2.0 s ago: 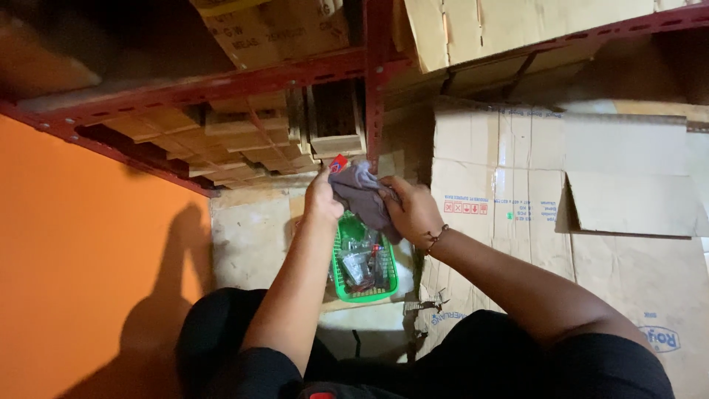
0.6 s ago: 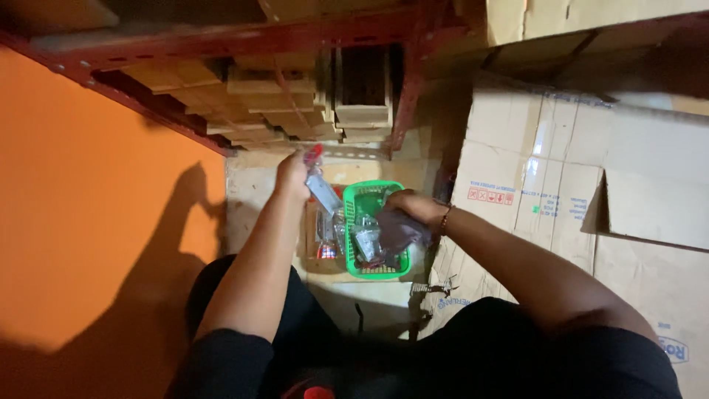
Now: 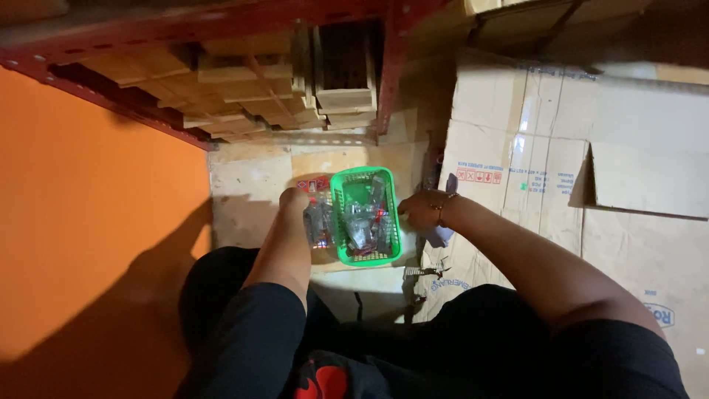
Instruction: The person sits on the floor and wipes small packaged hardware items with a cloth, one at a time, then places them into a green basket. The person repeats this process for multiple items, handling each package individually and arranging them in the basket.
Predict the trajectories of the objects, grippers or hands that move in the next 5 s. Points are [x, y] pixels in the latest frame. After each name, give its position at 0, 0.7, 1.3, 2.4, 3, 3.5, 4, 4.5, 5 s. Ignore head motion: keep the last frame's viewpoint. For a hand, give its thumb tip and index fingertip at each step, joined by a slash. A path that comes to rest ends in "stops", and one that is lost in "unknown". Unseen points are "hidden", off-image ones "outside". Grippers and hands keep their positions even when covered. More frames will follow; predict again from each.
grey-purple cloth: [441, 227] [443, 230] [431, 218] [358, 170] [383, 160] [376, 172] [372, 184] [366, 181] [345, 171]
clear hardware packet with red header: hidden hidden [373, 209] [382, 141] [386, 185] [389, 223] [374, 228] [390, 227] [368, 201]
left hand: [303, 198]/[303, 202] [356, 226]/[361, 219] [363, 197]/[360, 200] [331, 149]/[362, 162] [362, 157]/[377, 162] [371, 178]/[389, 176] [366, 163]/[378, 171] [369, 167]/[371, 184] [357, 170]/[352, 166]
right hand: [432, 239]/[405, 216] [415, 226]/[403, 221] [415, 201]/[408, 192] [357, 209]/[356, 183] [384, 177]/[385, 143] [379, 169]/[379, 156] [377, 164]/[378, 161] [382, 172]/[377, 142] [369, 186]/[368, 163]

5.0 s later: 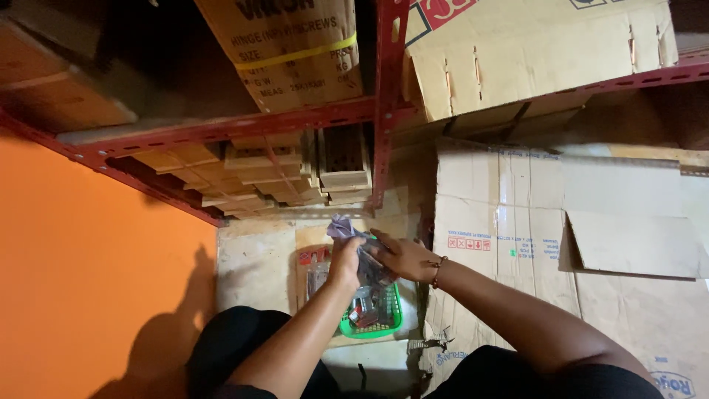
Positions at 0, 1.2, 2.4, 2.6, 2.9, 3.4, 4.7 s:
grey-purple cloth: [352, 242] [287, 224] [308, 233] [312, 235] [319, 232] [323, 223] [350, 194]
clear hardware packet with red header: [377, 264] [362, 296] [269, 284] stops
left hand: [363, 241]/[358, 237] [254, 203]/[264, 204] [279, 210]/[286, 214] [289, 214]/[295, 215] [304, 216]/[308, 219] [287, 208]/[313, 212] [321, 213]/[337, 213]
right hand: [375, 253]/[373, 233] [378, 285]/[378, 290] [380, 260]/[384, 263] [387, 262]/[391, 261] [391, 265]/[397, 259] [341, 214]/[343, 214] [358, 172]/[360, 161]

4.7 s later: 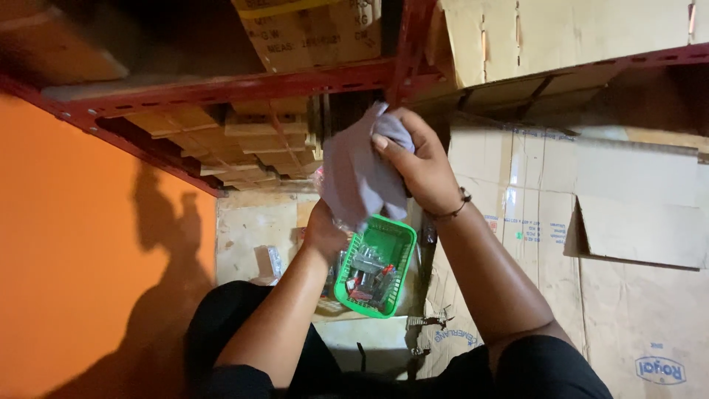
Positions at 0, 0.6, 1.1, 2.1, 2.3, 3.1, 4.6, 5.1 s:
grey-purple cloth: [363, 168] [313, 181] [349, 155] [365, 172] [346, 187] [324, 197] [340, 236] [357, 235]
clear hardware packet with red header: [323, 186] hidden hidden [323, 198] [319, 192] [324, 171] [322, 214] [316, 247]
left hand: [327, 188]/[343, 189] [298, 182]/[336, 171] [310, 175]/[339, 161] [321, 179]/[334, 183] [306, 181]/[334, 178] [298, 177]/[325, 170] [321, 206]/[320, 215] [325, 255]/[324, 246]
right hand: [373, 145]/[377, 133] [323, 211]/[324, 184] [352, 182]/[359, 142] [376, 167]/[376, 131] [347, 184]/[335, 154] [339, 205]/[324, 161] [362, 246]/[363, 240] [377, 229]/[380, 223]

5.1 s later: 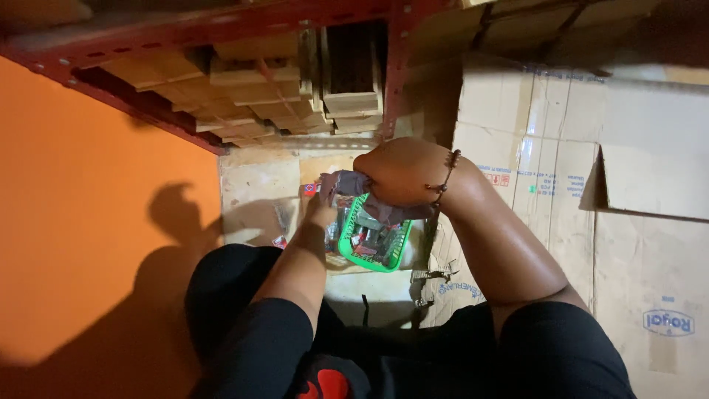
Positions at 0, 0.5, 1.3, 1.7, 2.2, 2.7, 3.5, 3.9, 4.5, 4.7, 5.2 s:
grey-purple cloth: [357, 188] [363, 185] [368, 179] [373, 169] [383, 137] [328, 132] [326, 155] [312, 155] [310, 141] [292, 152] [299, 154]
clear hardware packet with red header: [314, 202] [328, 210] stops
clear hardware packet with red header: hidden hidden hidden hidden [383, 145] [329, 144] [235, 142] [252, 151] [267, 159] [242, 113] [246, 110]
left hand: [329, 211]/[327, 202] [358, 212]/[357, 208] [373, 234]/[369, 233] [386, 205]/[385, 202] [337, 161]/[345, 152] [297, 140]/[324, 146] [294, 140]/[320, 150] [290, 140]/[314, 145] [284, 177]/[304, 174] [282, 183]/[302, 178] [288, 134]/[312, 125]
right hand: [378, 181]/[382, 175] [387, 185]/[391, 176] [390, 178]/[390, 169] [394, 164]/[385, 155] [389, 114]/[386, 82] [321, 163]/[324, 150] [332, 153]/[324, 148] [321, 171]/[320, 148] [319, 148]/[319, 100] [305, 168]/[315, 165] [317, 174]/[305, 130]

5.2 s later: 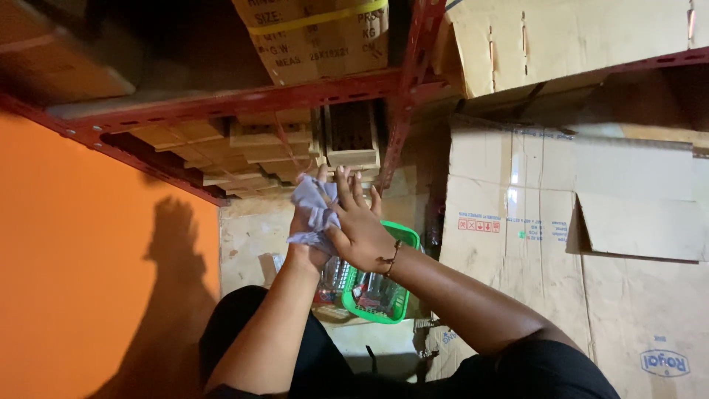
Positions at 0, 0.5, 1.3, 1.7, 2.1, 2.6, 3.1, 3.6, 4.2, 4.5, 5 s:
grey-purple cloth: [314, 212] [318, 221] [359, 248] [371, 249] [392, 257] [400, 263] [468, 251] [471, 208] [408, 240] [421, 235] [408, 256]
clear hardware packet with red header: [306, 194] [308, 206] [340, 261] [354, 263] [370, 263] stops
clear hardware packet with red header: hidden hidden hidden hidden hidden hidden [405, 246] [386, 223] [390, 249] [395, 240] [403, 225]
left hand: [301, 192]/[321, 183] [296, 192]/[314, 183] [331, 265]/[329, 264] [356, 253]/[350, 257] [393, 296]/[401, 286] [388, 300]/[390, 301] [394, 249]/[389, 241] [388, 218]/[391, 210] [368, 223]/[397, 220] [411, 232]/[412, 209] [400, 228]/[407, 228]
right hand: [331, 230]/[319, 190] [336, 246]/[340, 236] [380, 253]/[392, 249] [393, 259]/[404, 256] [411, 269]/[427, 266] [422, 277]/[440, 276] [475, 239]/[477, 228] [475, 223]/[479, 193] [415, 245]/[435, 206] [419, 239]/[425, 228] [418, 254]/[421, 234]

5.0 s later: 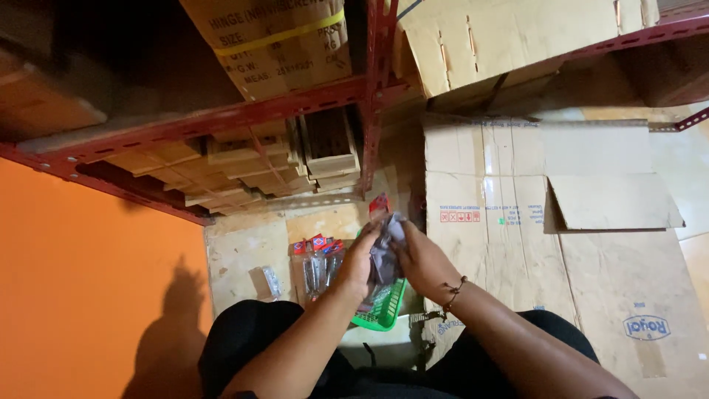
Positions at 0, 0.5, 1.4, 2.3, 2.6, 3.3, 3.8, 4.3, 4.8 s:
grey-purple cloth: [387, 250] [392, 239] [399, 240] [392, 257] [419, 228] [390, 254] [383, 264] hidden hidden
clear hardware packet with red header: [379, 222] [360, 222] [384, 224] [380, 226] [392, 245] [374, 234] [370, 242] [324, 244] [324, 264]
left hand: [377, 225]/[384, 224] [355, 219]/[374, 223] [358, 230]/[396, 224] [388, 210]/[407, 225] [385, 221]/[407, 231] [367, 214]/[396, 227] [366, 225]/[368, 215] [331, 244]/[323, 237] [319, 275]/[306, 266]
right hand: [395, 248]/[397, 228] [404, 227]/[402, 226] [399, 242]/[404, 231] [385, 250]/[397, 247] [419, 217]/[422, 208] [395, 242]/[386, 225] [383, 266]/[377, 242] [411, 292]/[430, 290] [411, 291]/[426, 292]

